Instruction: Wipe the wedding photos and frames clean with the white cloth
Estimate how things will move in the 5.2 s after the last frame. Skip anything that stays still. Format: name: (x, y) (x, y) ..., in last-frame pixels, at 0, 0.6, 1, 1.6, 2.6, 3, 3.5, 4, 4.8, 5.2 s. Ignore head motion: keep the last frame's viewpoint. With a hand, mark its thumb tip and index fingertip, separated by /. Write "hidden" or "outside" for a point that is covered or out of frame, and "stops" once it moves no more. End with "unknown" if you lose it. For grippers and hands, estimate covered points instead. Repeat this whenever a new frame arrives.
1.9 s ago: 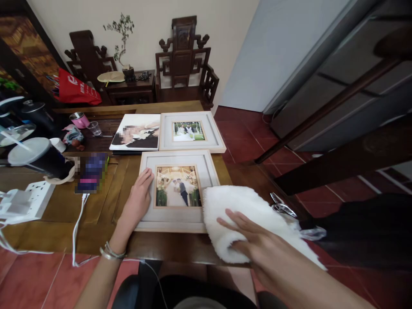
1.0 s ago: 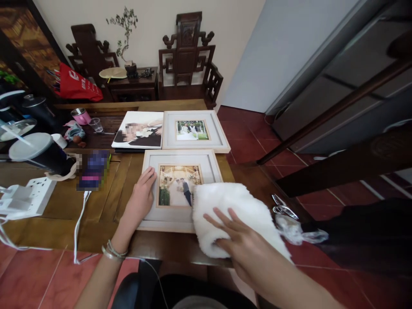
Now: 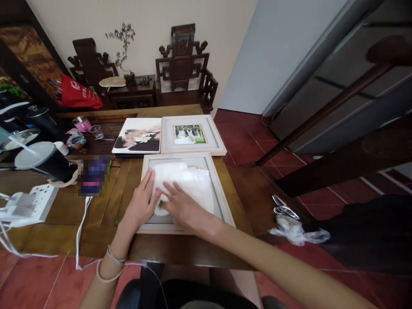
white fluffy cloth: (184, 187) (164, 160) (195, 158) (217, 190) (206, 173) (209, 193) (202, 162) (207, 213) (199, 215) (184, 162)
left hand: (158, 189)/(156, 171) (153, 190)/(161, 177) (147, 193)/(160, 178) (149, 190)/(159, 176) (146, 194)/(160, 176) (146, 194)/(158, 174) (146, 194)/(159, 175) (146, 194)/(158, 176) (146, 194)/(158, 175) (147, 190)/(156, 173)
right hand: (170, 207)/(161, 204) (167, 171)/(153, 172) (196, 173)/(184, 176) (239, 203)/(210, 203) (198, 193)/(185, 186) (205, 216)/(188, 211) (194, 181)/(180, 175) (206, 242)/(184, 239) (193, 242)/(175, 240) (171, 180)/(162, 177)

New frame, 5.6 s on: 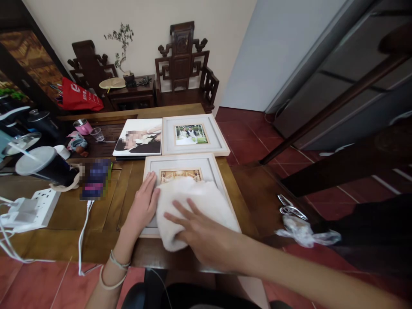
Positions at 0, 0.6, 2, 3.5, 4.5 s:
white fluffy cloth: (195, 211) (171, 161) (235, 188) (219, 224) (179, 175)
left hand: (157, 190)/(159, 175) (148, 197)/(164, 182) (149, 195)/(162, 181) (150, 194)/(162, 182) (157, 192)/(157, 173)
right hand: (192, 240)/(177, 241) (172, 176)/(158, 177) (236, 216)/(215, 212) (215, 260)/(199, 256) (166, 198)/(159, 195)

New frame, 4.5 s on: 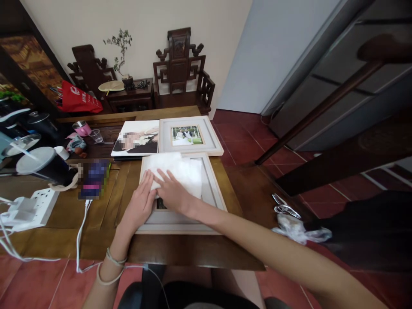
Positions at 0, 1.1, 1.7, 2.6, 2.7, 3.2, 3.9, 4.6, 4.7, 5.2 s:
white fluffy cloth: (175, 174) (216, 157) (219, 182) (201, 159) (204, 165) (205, 186) (203, 209) (204, 210) (198, 214) (178, 169)
left hand: (154, 190)/(154, 173) (146, 197)/(160, 181) (145, 197)/(159, 179) (146, 195)/(158, 180) (146, 195)/(158, 180) (146, 195)/(158, 179) (149, 194)/(158, 178) (148, 194)/(157, 177) stops
right hand: (162, 196)/(156, 193) (205, 170)/(194, 175) (220, 199)/(205, 203) (202, 179)/(188, 176) (200, 184)/(188, 182) (199, 209)/(184, 204) (194, 239)/(180, 231) (194, 234)/(178, 235) (191, 240)/(175, 240) (167, 184)/(160, 183)

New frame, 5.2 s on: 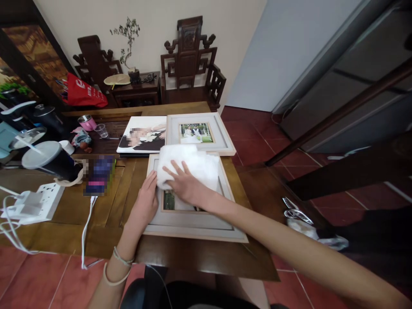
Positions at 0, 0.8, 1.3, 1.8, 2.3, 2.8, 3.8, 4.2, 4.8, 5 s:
white fluffy cloth: (187, 168) (178, 153) (209, 157) (238, 197) (235, 177) (234, 180) (191, 224) (261, 230) (250, 209) (256, 237)
right hand: (175, 183)/(166, 182) (180, 173)/(165, 175) (213, 173)/(197, 177) (249, 221)/(225, 224) (231, 199)/(214, 198) (237, 201)/(217, 202) (174, 256)/(166, 246) (261, 263)/(248, 270) (248, 236)/(237, 241) (270, 272)/(243, 273)

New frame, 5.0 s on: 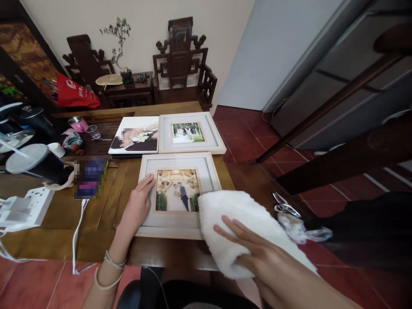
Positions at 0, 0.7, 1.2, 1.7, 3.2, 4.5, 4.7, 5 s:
white fluffy cloth: (245, 233) (214, 182) (205, 174) (208, 209) (184, 172) (175, 171) (168, 150) (170, 158)
left hand: (145, 194)/(158, 179) (146, 191)/(158, 179) (145, 194)/(158, 179) (146, 194)/(157, 178) (145, 193)/(156, 179) (150, 190)/(147, 170) (152, 190)/(151, 173) (145, 196)/(159, 181)
right hand: (257, 266)/(233, 268) (206, 206)/(196, 201) (194, 193)/(182, 184) (205, 232)/(188, 232) (174, 193)/(162, 191) (162, 191)/(154, 191) (165, 171)/(151, 171) (173, 174)/(158, 177)

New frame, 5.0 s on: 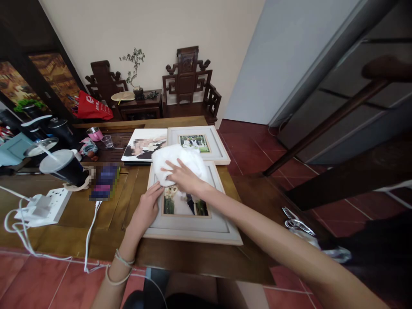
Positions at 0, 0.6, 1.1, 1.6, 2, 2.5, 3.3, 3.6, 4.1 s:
white fluffy cloth: (178, 166) (239, 203) (222, 173) (224, 216) (193, 187) (222, 216) (228, 234) stops
framed wedding photo with golden backdrop: (187, 199) (187, 199) (187, 199) (187, 199) (187, 199) (183, 197) (155, 144) (185, 129) hidden
left hand: (154, 200)/(168, 187) (154, 199)/(165, 185) (155, 197)/(166, 186) (156, 197)/(166, 187) (155, 193)/(161, 179) (156, 193)/(151, 184) (114, 158)/(122, 158) (164, 134)/(160, 138) unknown
right hand: (180, 181)/(166, 183) (245, 226)/(223, 228) (222, 191)/(205, 190) (222, 234)/(202, 231) (184, 207)/(173, 201) (246, 256)/(221, 254) (246, 172)/(229, 184) (218, 134)/(221, 131) unknown

